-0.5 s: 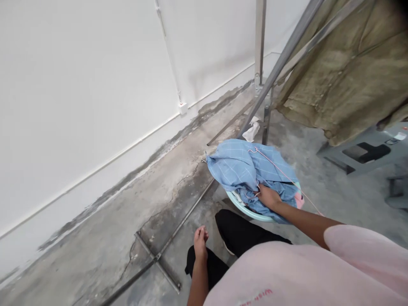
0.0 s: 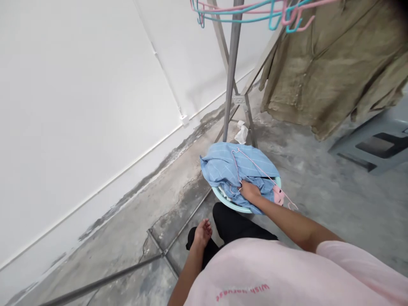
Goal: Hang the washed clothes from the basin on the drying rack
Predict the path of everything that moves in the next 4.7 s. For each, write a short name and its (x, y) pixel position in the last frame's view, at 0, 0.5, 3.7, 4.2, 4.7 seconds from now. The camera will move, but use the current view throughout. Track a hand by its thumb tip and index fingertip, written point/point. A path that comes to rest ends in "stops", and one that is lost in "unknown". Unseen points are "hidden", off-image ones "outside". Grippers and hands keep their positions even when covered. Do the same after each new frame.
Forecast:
blue checked shirt: (237, 170) (238, 170) (240, 210) (242, 230) (244, 211)
pale pink hanger: (255, 174) (254, 174) hidden (252, 204) (259, 185)
left hand: (206, 219)/(208, 220) (208, 205)/(212, 206) (264, 242)/(265, 230) (236, 245)/(233, 226) (228, 230)/(220, 215)

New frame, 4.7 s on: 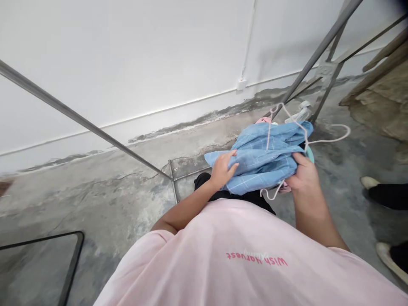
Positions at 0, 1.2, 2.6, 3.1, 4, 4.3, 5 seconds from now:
blue checked shirt: (263, 156) (273, 162) (263, 149) (270, 158) (290, 158) (290, 157) (291, 164)
pale pink hanger: (290, 144) hidden (261, 150) (312, 164) (328, 175) (324, 175) (343, 186)
left hand: (239, 165)/(238, 153) (216, 163)/(216, 165) (262, 155)/(256, 160) (238, 162)/(237, 160) (250, 153)/(252, 154) (250, 159)/(250, 150) (244, 153)/(247, 152)

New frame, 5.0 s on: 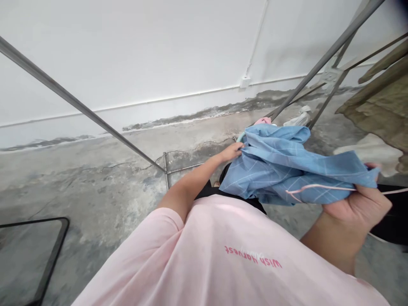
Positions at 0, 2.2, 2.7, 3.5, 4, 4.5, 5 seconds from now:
blue checked shirt: (287, 166) (237, 170) (236, 169) (242, 173) (235, 164) (252, 166) (231, 176)
pale pink hanger: (335, 190) (299, 171) (287, 172) (273, 174) (287, 167) (302, 173) (261, 168)
left hand: (242, 151)/(244, 151) (212, 142)/(213, 132) (210, 135)/(212, 132) (234, 151)/(235, 147) (278, 193)/(287, 171) (238, 155)/(240, 144) (221, 149)/(222, 152)
right hand: (353, 172)/(369, 167) (303, 181)/(300, 167) unknown

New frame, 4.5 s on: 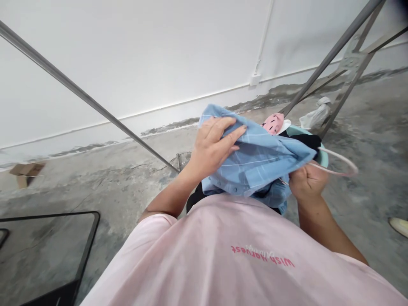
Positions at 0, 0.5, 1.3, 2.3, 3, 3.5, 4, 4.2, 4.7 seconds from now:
blue checked shirt: (255, 157) (237, 170) (233, 169) (238, 149) (221, 144) (208, 139) (225, 148) (230, 150) (232, 163)
pale pink hanger: (312, 165) (267, 161) (238, 158) (224, 132) (211, 122) (201, 113) (216, 125) (219, 129) (237, 139)
left hand: (240, 147)/(243, 137) (226, 144)/(228, 147) (208, 144)/(211, 141) (195, 132)/(197, 134) unknown
right hand: (290, 164)/(296, 181) (279, 159)/(274, 163) (252, 167)/(252, 160) (244, 188)/(234, 171) (243, 189)/(236, 182) (262, 163)/(261, 153) (271, 156)/(271, 145) (274, 155)/(270, 153) unknown

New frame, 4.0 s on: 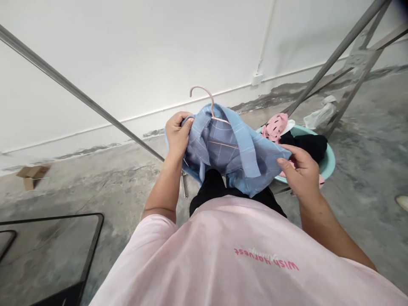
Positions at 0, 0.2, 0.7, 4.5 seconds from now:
blue checked shirt: (229, 151) (234, 153) (238, 167) (139, 109)
pale pink hanger: (220, 128) (224, 132) (243, 143) hidden
left hand: (192, 115)/(193, 120) (195, 117)/(196, 122) (218, 127)/(220, 125) (119, 124)/(129, 121)
right hand: (278, 160)/(277, 147) (281, 158)/(277, 156) unknown

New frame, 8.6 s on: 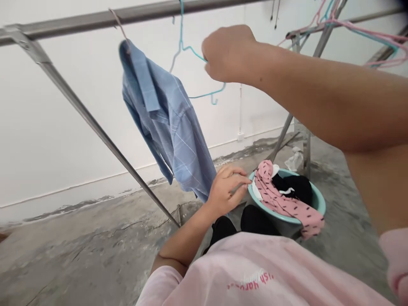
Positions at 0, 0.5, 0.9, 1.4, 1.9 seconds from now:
pink garment with black dashes: (284, 202) (284, 202) (280, 179) (289, 177) (295, 168)
left hand: (248, 185)/(253, 185) (257, 185)/(259, 186) (267, 182)/(269, 184) (266, 181)/(266, 184) (261, 182)/(261, 185)

